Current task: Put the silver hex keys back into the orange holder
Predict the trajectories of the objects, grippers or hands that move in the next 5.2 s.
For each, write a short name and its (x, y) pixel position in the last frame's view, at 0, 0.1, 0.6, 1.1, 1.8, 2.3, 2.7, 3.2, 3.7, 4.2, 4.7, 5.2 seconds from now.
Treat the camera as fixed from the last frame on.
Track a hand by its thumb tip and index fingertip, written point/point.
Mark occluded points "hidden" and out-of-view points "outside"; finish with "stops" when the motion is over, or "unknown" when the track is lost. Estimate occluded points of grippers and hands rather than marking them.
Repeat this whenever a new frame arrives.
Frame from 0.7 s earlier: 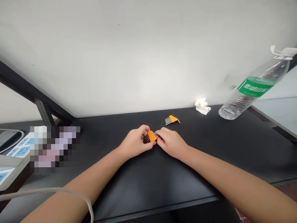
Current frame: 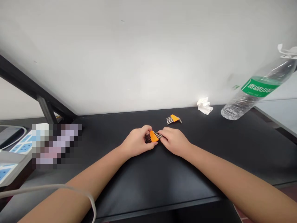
orange hex key holder: (154, 137) (154, 138) (153, 136) (150, 135) (150, 134) (150, 134) (151, 134) (157, 138) (161, 145) (160, 146) (152, 137) (152, 136)
largest silver hex key: hidden hidden (161, 134) (167, 136) (167, 138) (166, 139) (165, 136) hidden hidden hidden hidden (165, 140)
large silver hex key: hidden hidden (161, 132) (167, 134) (166, 136) stops
medium silver hex key: hidden hidden (160, 131) (166, 132) (166, 132) (166, 131) hidden hidden hidden hidden hidden hidden
left hand: (155, 144)/(152, 135) (155, 144)/(152, 135) (154, 143)/(152, 136) (151, 141)/(150, 136) (152, 140)/(151, 132) (152, 140)/(151, 131) (152, 140)/(153, 129) (158, 145)/(158, 133) (160, 147)/(164, 138) (161, 148)/(165, 139) (155, 141)/(155, 132) (155, 140)/(154, 130)
right hand: (163, 136)/(159, 137) (162, 137)/(159, 138) (167, 133)/(167, 136) (175, 131)/(177, 135) (174, 134)/(177, 134) (172, 137)/(172, 130) (174, 133)/(171, 131) (162, 137)/(159, 138) (163, 144)/(168, 144) (164, 145)/(168, 146) (170, 130)/(174, 134) (167, 124)/(170, 129)

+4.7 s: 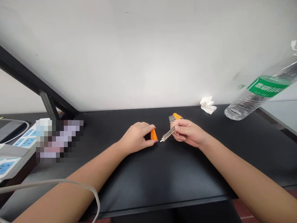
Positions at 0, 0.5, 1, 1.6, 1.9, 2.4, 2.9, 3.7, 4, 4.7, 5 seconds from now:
right hand: (173, 128)/(177, 132) (169, 122)/(172, 128) (172, 123)/(174, 128) (175, 124)/(177, 129) (174, 128)/(170, 126) (178, 126)/(172, 129) (180, 126)/(173, 128) (173, 134)/(170, 135) (175, 138)/(175, 141) (173, 134)/(169, 138) (174, 133)/(169, 138)

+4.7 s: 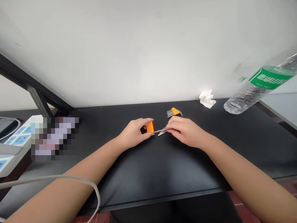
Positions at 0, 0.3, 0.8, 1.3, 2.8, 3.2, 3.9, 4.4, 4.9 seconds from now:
largest silver hex key: (160, 131) (160, 131) (157, 136) (155, 133) (158, 137) (159, 141) (157, 137) stops
large silver hex key: hidden hidden hidden (163, 133) (159, 132) (157, 138) (155, 135) hidden hidden
left hand: (153, 133)/(154, 121) (154, 134)/(154, 122) (153, 133)/(156, 122) (150, 131)/(153, 120) (154, 133)/(156, 124) stops
right hand: (170, 129)/(166, 134) (171, 129)/(166, 133) (160, 132)/(160, 131) (172, 132)/(172, 135) (159, 129)/(162, 131) (157, 137)/(159, 133) (174, 132)/(174, 135) (170, 135)/(170, 136) (169, 134)/(169, 136)

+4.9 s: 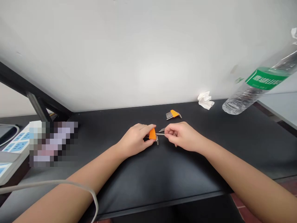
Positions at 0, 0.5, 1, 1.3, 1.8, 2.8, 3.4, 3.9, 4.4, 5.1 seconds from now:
orange hex key holder: (152, 134) (153, 134) (153, 133) (153, 135) (153, 133) (149, 128) (150, 129) (152, 131) (153, 132) (154, 133)
medium silver hex key: (161, 134) (158, 136) (156, 140) (156, 140) hidden hidden hidden hidden hidden hidden
medium silver hex key: hidden hidden hidden hidden hidden (164, 131) (165, 132) (159, 130) (159, 131) (158, 134)
left hand: (152, 137)/(156, 127) (153, 136)/(156, 127) (154, 136)/(156, 127) (153, 136)/(157, 129) (153, 134)/(157, 126) (148, 133)/(153, 121) (149, 133)/(153, 122) (151, 134)/(155, 124) (152, 135)/(157, 126) (153, 136)/(157, 127)
right hand: (169, 137)/(169, 139) (158, 132)/(161, 134) (155, 135)/(160, 135) (155, 135)/(160, 134) (154, 134)/(159, 134) (171, 129)/(171, 133) (174, 133)/(176, 137) (169, 132)/(167, 136) (160, 130)/(163, 132) (156, 134)/(162, 135)

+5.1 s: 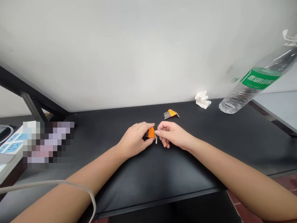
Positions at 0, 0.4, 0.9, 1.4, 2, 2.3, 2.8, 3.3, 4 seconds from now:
small silver hex key: hidden hidden hidden (163, 132) (156, 130) (156, 130) (156, 129) (157, 130) (155, 135)
left hand: (150, 136)/(155, 126) (149, 134)/(152, 124) (149, 135)/(152, 125) (147, 133)/(150, 122) (148, 134)/(152, 125) (148, 135)/(152, 125) (149, 133)/(154, 125) (151, 135)/(155, 127) (153, 136)/(155, 128)
right hand: (154, 133)/(159, 135) (153, 134)/(157, 138) (157, 135)/(157, 141) (170, 133)/(170, 136) (164, 135)/(163, 135) (164, 134)/(163, 135) (160, 130)/(163, 134) (161, 131)/(164, 134) (154, 132)/(157, 132)

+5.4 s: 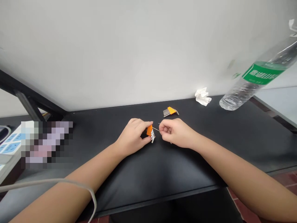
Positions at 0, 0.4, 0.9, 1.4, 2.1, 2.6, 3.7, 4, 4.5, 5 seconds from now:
orange hex key holder: (149, 131) (151, 133) (150, 130) (149, 131) (148, 130) (150, 131) (151, 134) (148, 130) (139, 121) (140, 120)
hex key set in orange holder: (171, 111) (171, 111) (171, 111) (171, 111) (171, 111) (171, 111) (171, 111) (171, 111) (167, 120) (160, 127)
smallest silver hex key: (160, 123) (160, 123) (160, 124) (160, 124) (162, 127) (156, 129) (153, 130) hidden hidden hidden
left hand: (149, 134)/(153, 125) (150, 135)/(154, 126) (152, 136)/(153, 125) (150, 134)/(153, 125) (149, 135)/(152, 123) (148, 135)/(153, 127) (152, 137)/(156, 128) (152, 135)/(151, 124) (141, 125)/(142, 116) (145, 124)/(143, 115)
right hand: (165, 135)/(164, 135) (157, 130)/(160, 131) (154, 131)/(156, 128) (163, 126)/(164, 127) (169, 134)/(169, 133) (165, 134)/(163, 134) (153, 130)/(156, 129) (161, 122)/(162, 122) (167, 122)/(164, 119) (165, 130)/(161, 124)

